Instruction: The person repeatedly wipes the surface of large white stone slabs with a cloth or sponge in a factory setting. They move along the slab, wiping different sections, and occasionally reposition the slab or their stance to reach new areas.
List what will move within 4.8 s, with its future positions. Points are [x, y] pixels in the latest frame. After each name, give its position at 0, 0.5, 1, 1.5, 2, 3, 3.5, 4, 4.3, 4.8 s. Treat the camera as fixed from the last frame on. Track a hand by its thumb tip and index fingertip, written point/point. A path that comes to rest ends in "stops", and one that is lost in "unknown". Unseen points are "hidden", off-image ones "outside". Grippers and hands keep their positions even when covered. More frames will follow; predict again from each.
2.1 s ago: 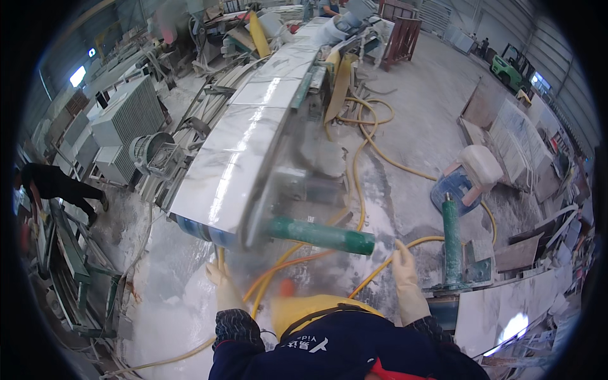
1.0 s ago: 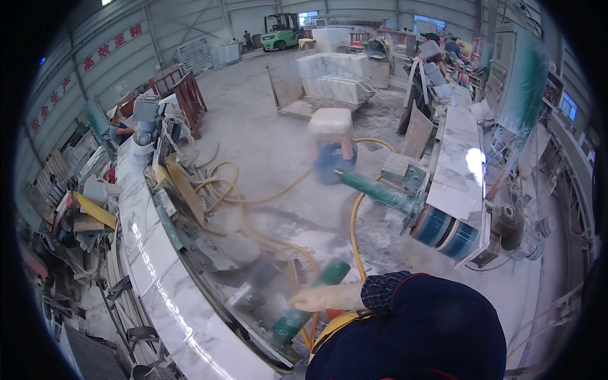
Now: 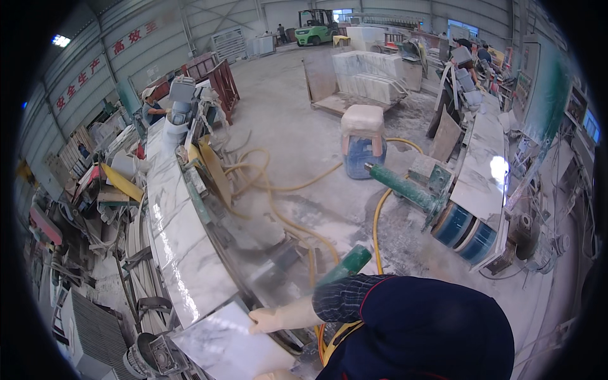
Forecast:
white marble slab with grey veins: [231, 344] [253, 370] [344, 273] [446, 215] [470, 227] [466, 232] [466, 229] [473, 220] stops
right hand: [251, 331]/[253, 324] [288, 359]/[288, 353] [374, 267]/[362, 270] [459, 257]/[453, 260] [470, 288]/[463, 288] [466, 287]/[457, 289] [467, 282]/[460, 285] [495, 236]/[500, 232] [465, 211]/[470, 201] [464, 213]/[470, 202]

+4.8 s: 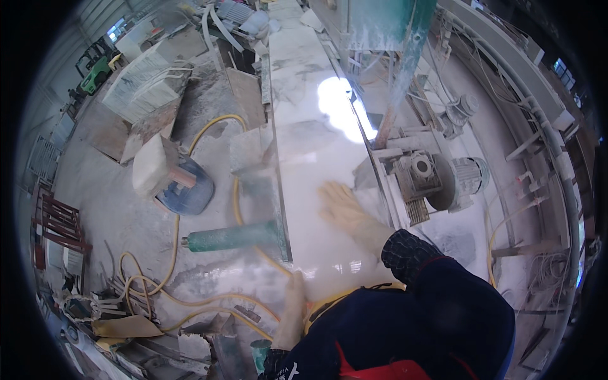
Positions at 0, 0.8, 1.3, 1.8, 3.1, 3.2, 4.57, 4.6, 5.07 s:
white marble slab with grey veins: [338, 237] [336, 234] [334, 228] [335, 222] [330, 207] [330, 207] [330, 198] stops
left hand: [297, 273]/[306, 272] [280, 296]/[283, 292] [281, 331]/[288, 328] [298, 350]/[301, 346] [294, 347]/[296, 343] stops
right hand: [324, 212]/[322, 189] [320, 206]/[321, 181] [324, 199]/[324, 175] [329, 187]/[326, 163] [324, 174]/[322, 153] [325, 173]/[322, 152] [324, 167]/[320, 147] stops

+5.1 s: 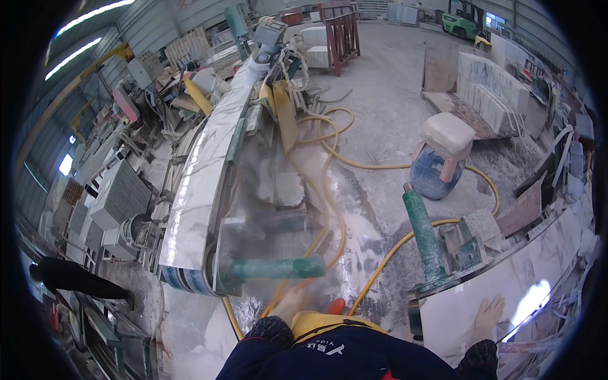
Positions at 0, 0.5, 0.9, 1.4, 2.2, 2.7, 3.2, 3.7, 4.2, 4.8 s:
white marble slab with grey veins: [466, 313] [468, 313] [469, 317] [469, 313] [471, 312] [474, 310] [483, 306] [492, 302] stops
left hand: [304, 289]/[306, 291] [302, 292]/[300, 292] [324, 278]/[323, 284] [311, 280]/[309, 285] [305, 285]/[304, 289] [296, 297]/[297, 299] [208, 278]/[200, 272] [214, 244]/[208, 234] [221, 234]/[216, 224] [211, 290]/[205, 278]
right hand: [485, 302]/[500, 295] [481, 301]/[496, 296] [482, 297]/[496, 292] [482, 295]/[497, 289] [485, 293]/[498, 286] [488, 293]/[500, 286] [433, 290]/[444, 276] [346, 285]/[353, 272] [321, 279]/[326, 269] [304, 274]/[307, 264]

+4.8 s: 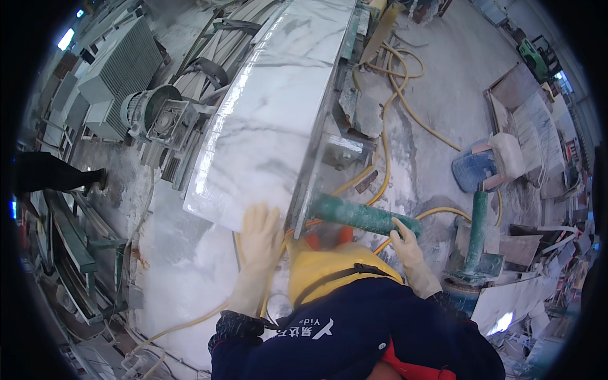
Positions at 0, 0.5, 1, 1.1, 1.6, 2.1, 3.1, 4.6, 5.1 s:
white marble slab with grey veins: [251, 179] [251, 179] [251, 179] [251, 179] [251, 179] [242, 181] [425, 231] [466, 320] [466, 319]
left hand: [277, 229]/[274, 212] [205, 188]/[192, 173] [218, 141]/[210, 127] [215, 148]/[208, 132] [200, 226]/[188, 218] [230, 214]/[235, 213] [355, 185]/[338, 183] [467, 283]/[458, 277] [465, 279]/[456, 276]
right hand: [393, 233]/[395, 220] [397, 234]/[398, 222] [392, 239]/[393, 227] [387, 235]/[387, 223] [330, 198]/[329, 185] [290, 169]/[288, 162] [434, 278]/[426, 265] [414, 344]/[409, 342] [419, 345]/[413, 342]

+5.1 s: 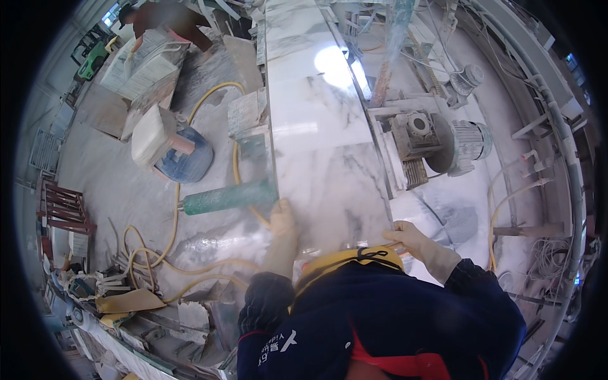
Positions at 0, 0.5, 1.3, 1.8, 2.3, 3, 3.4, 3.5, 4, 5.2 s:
white marble slab with grey veins: [332, 198] [330, 195] [327, 189] [329, 177] [324, 176] [331, 178] [328, 176] [328, 174] hidden [318, 167]
left hand: [284, 198]/[287, 200] [280, 227]/[283, 227] [289, 241]/[297, 242] [284, 238]/[293, 233] [297, 336]/[300, 331] [300, 324]/[288, 322] [303, 323]/[292, 323] [304, 323]/[293, 324] [302, 323]/[293, 325] [307, 328]/[297, 328]
right hand: [385, 231]/[384, 230] [339, 173]/[340, 147] [313, 158]/[315, 136] [316, 155]/[317, 130] [319, 145]/[317, 121] [315, 143]/[316, 120] stops

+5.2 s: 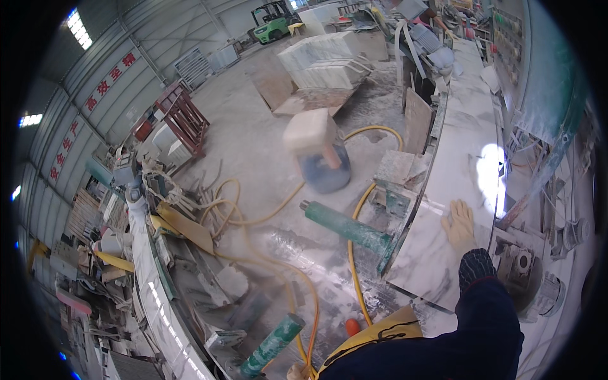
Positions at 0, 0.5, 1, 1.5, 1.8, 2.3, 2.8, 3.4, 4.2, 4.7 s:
white marble slab with grey veins: [435, 252] [439, 249] [440, 244] [450, 231] [454, 223] [443, 223] hidden hidden hidden hidden
left hand: [309, 363]/[301, 358] [308, 362]/[303, 355] [310, 356]/[310, 355] [315, 378]/outside outside [227, 372]/[216, 369] [208, 348]/[201, 344] outside outside outside
right hand: [445, 220]/[454, 202] [448, 215]/[454, 201] [449, 212]/[453, 199] [454, 199]/[457, 189] [441, 197]/[443, 189] [358, 289]/[357, 279] [371, 291]/[372, 282] [297, 265]/[295, 258] [321, 274]/[322, 266] [282, 290]/[280, 283]

